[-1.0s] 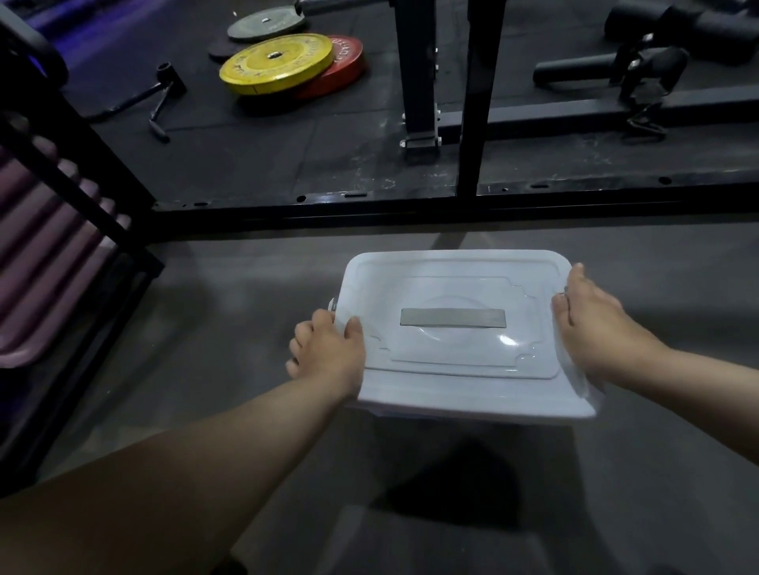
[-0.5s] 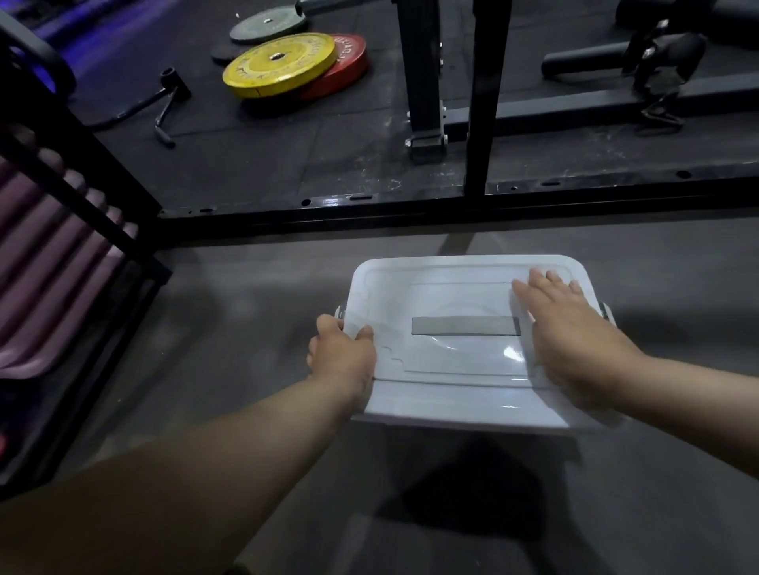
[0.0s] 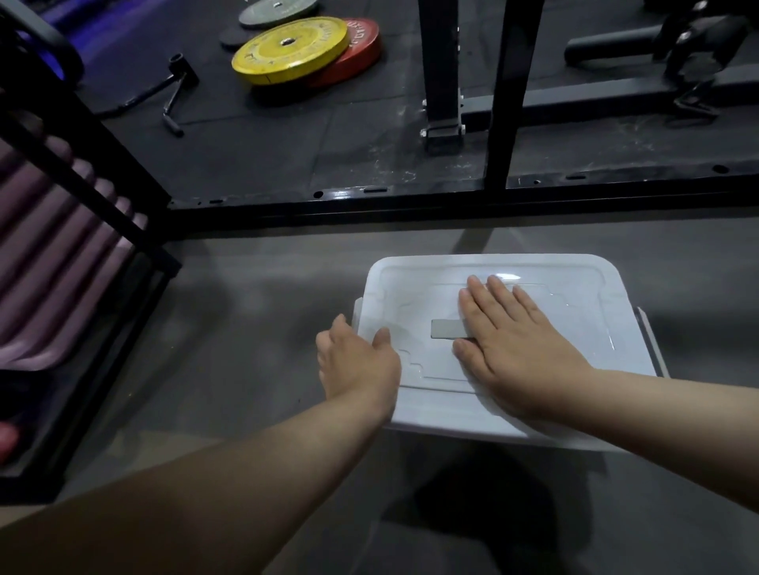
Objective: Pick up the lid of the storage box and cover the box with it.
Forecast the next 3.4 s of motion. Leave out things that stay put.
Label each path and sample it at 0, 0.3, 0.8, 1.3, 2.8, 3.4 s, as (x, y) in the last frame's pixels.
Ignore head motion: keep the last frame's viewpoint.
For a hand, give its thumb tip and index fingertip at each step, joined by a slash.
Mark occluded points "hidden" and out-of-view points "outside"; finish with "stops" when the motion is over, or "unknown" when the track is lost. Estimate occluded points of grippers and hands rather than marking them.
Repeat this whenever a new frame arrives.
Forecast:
left hand: (379, 327)/(341, 316) (382, 326)/(360, 319) (380, 325)/(354, 313) (383, 326)/(368, 314) (578, 348)/(559, 292) (572, 350)/(552, 295)
right hand: (462, 336)/(466, 285) (464, 336)/(468, 285) (463, 338)/(468, 286) (464, 338)/(470, 286) (600, 339)/(614, 318) (608, 339)/(632, 300)

